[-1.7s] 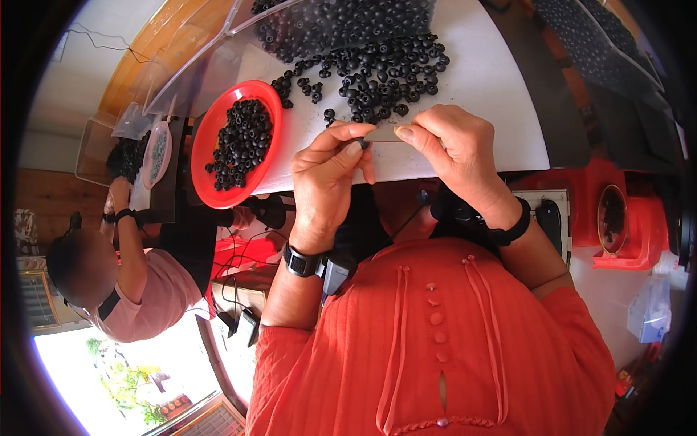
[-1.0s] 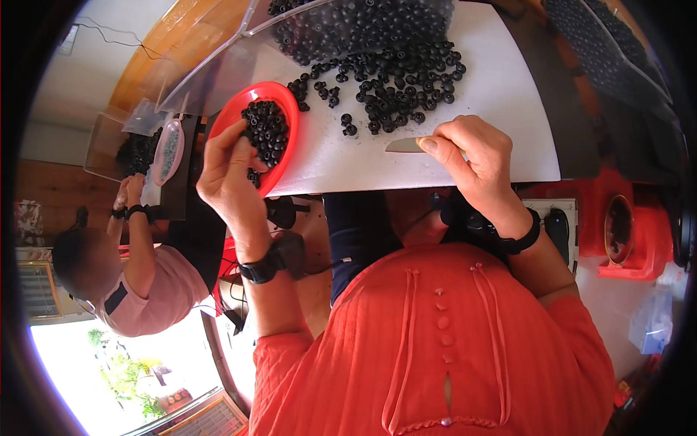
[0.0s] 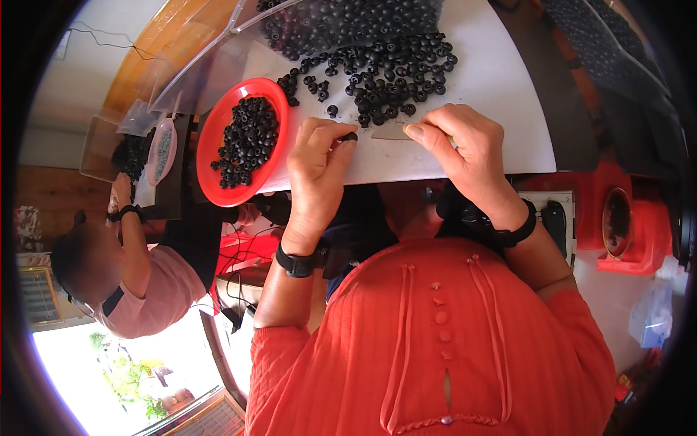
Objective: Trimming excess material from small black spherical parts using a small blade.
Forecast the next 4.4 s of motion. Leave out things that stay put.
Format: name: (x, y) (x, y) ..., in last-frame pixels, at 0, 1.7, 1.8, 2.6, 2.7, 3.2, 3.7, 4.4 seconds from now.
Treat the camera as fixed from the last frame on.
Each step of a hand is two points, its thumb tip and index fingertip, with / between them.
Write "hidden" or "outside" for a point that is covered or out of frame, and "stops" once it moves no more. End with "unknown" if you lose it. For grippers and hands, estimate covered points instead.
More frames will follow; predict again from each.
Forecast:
small black bead: (350, 137) (368, 137) (368, 137) (370, 141) (370, 141) (370, 144) (372, 144) (226, 130)
left hand: (346, 146)/(348, 132) (360, 139)/(372, 116) (360, 140)/(372, 116) (365, 144)/(377, 121) (363, 143)/(376, 120) (359, 143)/(374, 121) (360, 144)/(374, 126) (229, 138)/(227, 120)

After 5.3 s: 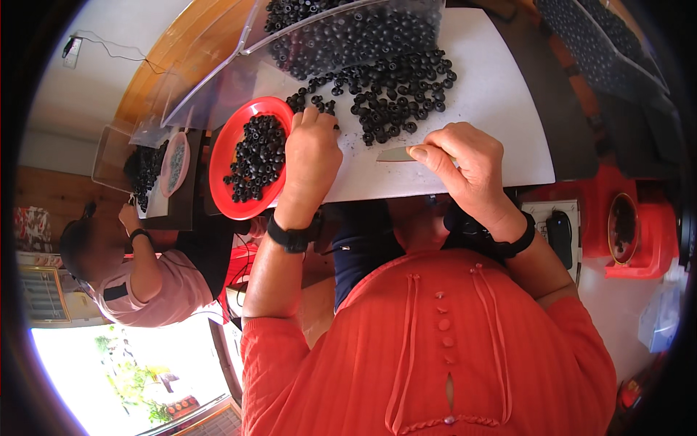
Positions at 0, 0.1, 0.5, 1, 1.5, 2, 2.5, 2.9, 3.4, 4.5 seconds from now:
small knife: (397, 155) (400, 154) (397, 147) (398, 149) (397, 150) (396, 151) (398, 154) (417, 143) (410, 145) (405, 151)
small black bead: (337, 128) (345, 132) (373, 155) (374, 160) (378, 162) (376, 162) (367, 159) hidden hidden hidden
left hand: (333, 127)/(332, 123) (340, 139)/(343, 129) (367, 158)/(378, 141) (364, 158)/(379, 140) (369, 160)/(381, 138) (366, 160)/(380, 141) (357, 158)/(370, 141) (246, 146)/(243, 129) (364, 138)/(365, 131) (356, 138)/(352, 131)
right hand: (415, 147)/(432, 151) (416, 148)/(432, 152) (413, 143)/(428, 147) (412, 143)/(429, 148) (412, 143)/(429, 149) (409, 147)/(432, 153) (410, 150)/(429, 154) (432, 138)/(438, 143) (428, 140)/(436, 144) (423, 139)/(433, 143)

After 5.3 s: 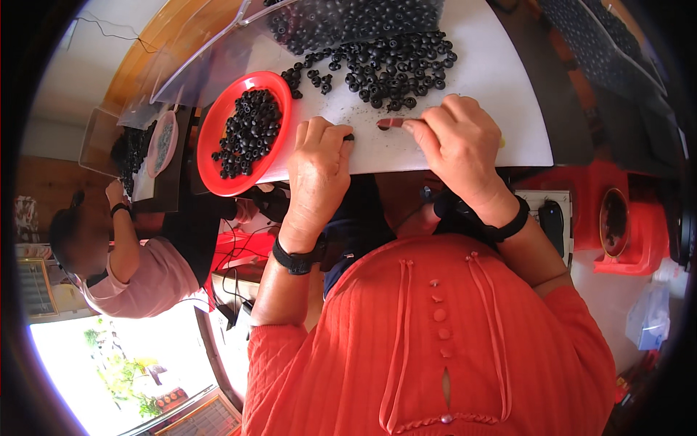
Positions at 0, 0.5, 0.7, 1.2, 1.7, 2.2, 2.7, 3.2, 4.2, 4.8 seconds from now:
small knife: (395, 122) (403, 116) (396, 113) (387, 120) (385, 126) (386, 130) (403, 113) (401, 113) (399, 97) (390, 111)
small black bead: (348, 137) (356, 129) (366, 132) (371, 130) (370, 133) (369, 134) hidden hidden hidden hidden
small black bead: (383, 126) (383, 126) (383, 126) (383, 126) (383, 126) (383, 126) (383, 126) (374, 129) (357, 134) (354, 127)
left hand: (346, 143)/(347, 132) (350, 134)/(356, 117) (358, 133)/(367, 118) (361, 131)/(370, 110) (364, 135)/(373, 114) (362, 135)/(373, 117) (251, 126)/(253, 107) (377, 124)/(370, 117) (355, 143)/(349, 132) (354, 138)/(356, 126)
right hand: (409, 124)/(431, 130) (417, 116)/(433, 121) (410, 114)/(427, 122) (398, 120)/(430, 130) (396, 126)/(431, 134) (399, 128)/(432, 133) (414, 113)/(433, 120) (417, 113)/(434, 117) (422, 107)/(422, 100) (402, 114)/(420, 112)

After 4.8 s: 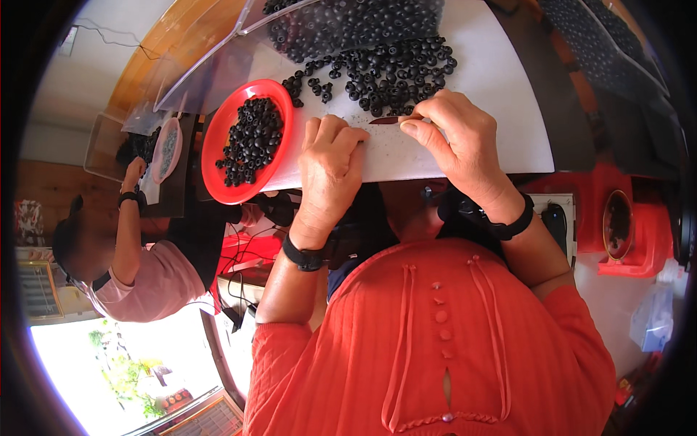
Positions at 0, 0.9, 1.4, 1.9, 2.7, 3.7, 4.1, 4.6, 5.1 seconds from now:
small knife: (390, 120) (391, 123) (391, 124) (391, 124) (389, 127) (390, 125) (396, 136) (404, 124) (431, 105)
small black bead: (354, 137) (350, 127) (374, 133) (373, 132) (375, 136) (375, 134) hidden hidden hidden
left hand: (355, 146)/(357, 134) (351, 131)/(351, 125) (362, 132)/(373, 116) (367, 135)/(378, 115) (370, 140)/(381, 119) (367, 137)/(380, 117) (254, 128)/(258, 110) (367, 107)/(330, 74) (398, 115)/(381, 79)
right hand: (402, 123)/(419, 121) (404, 122)/(423, 123) (404, 118)/(423, 122) (404, 117)/(428, 128) (399, 124)/(432, 135) (401, 121)/(430, 130) (404, 130)/(433, 137) (417, 118)/(436, 127) (450, 105)/(453, 106)

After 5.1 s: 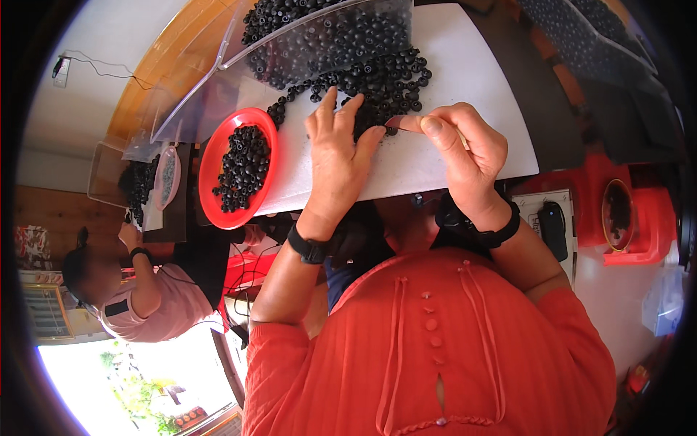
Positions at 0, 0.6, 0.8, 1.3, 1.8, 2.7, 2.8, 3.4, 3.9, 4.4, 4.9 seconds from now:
small knife: (403, 122) (395, 131) (392, 133) (383, 139) (378, 143) (370, 142) (371, 142) (366, 147) (364, 150) (369, 142) (374, 147)
small black bead: hidden (312, 146) (316, 148) (328, 155) (328, 152) (343, 156) (343, 155) (350, 156) (349, 159) (340, 161) hidden
left hand: (378, 133)/(358, 98) (306, 155)/(310, 137) (325, 167)/(336, 150) (332, 161)/(327, 151) (327, 156)/(324, 152) (336, 158)/(346, 141) (336, 159)/(346, 140) (347, 161)/(356, 137) (348, 163)/(356, 141) (333, 166)/(340, 145) (287, 145)/(285, 137)
right hand: (421, 120)/(426, 121) (413, 129)/(421, 130) (410, 129)/(418, 131) (400, 133)/(412, 136) (394, 136)/(411, 141) (383, 141)/(407, 142) (382, 141)/(407, 143) (373, 146)/(407, 151) (374, 149)/(409, 155) (380, 141)/(403, 147) (386, 143)/(409, 147)

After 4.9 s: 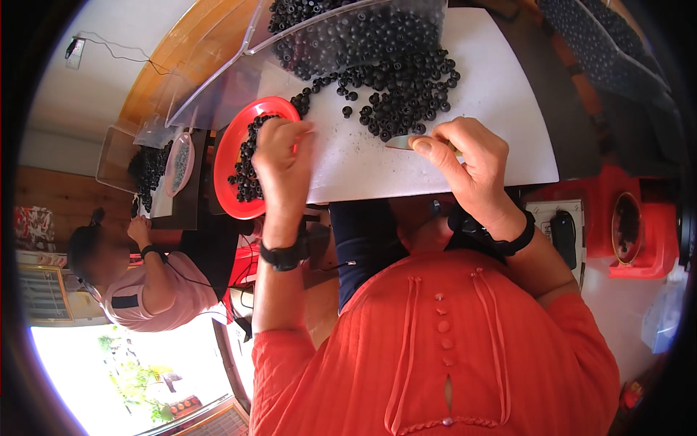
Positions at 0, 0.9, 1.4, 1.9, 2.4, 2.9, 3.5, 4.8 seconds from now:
small black bead: (347, 111) (356, 141) (380, 153) (378, 155) (378, 158) (377, 158) (378, 159) hidden
left hand: (310, 136)/(309, 127) (349, 144)/(354, 132) (370, 156)/(380, 140) (372, 158)/(382, 137) (375, 163)/(383, 139) (372, 164)/(382, 142) (374, 163)/(382, 142) (370, 136)/(372, 125)
right hand: (416, 140)/(437, 145) (410, 146)/(434, 150) (409, 144)/(433, 148) (407, 144)/(433, 151) (407, 145)/(435, 152) (405, 148)/(435, 154) (404, 149)/(436, 155) (421, 141)/(440, 145)

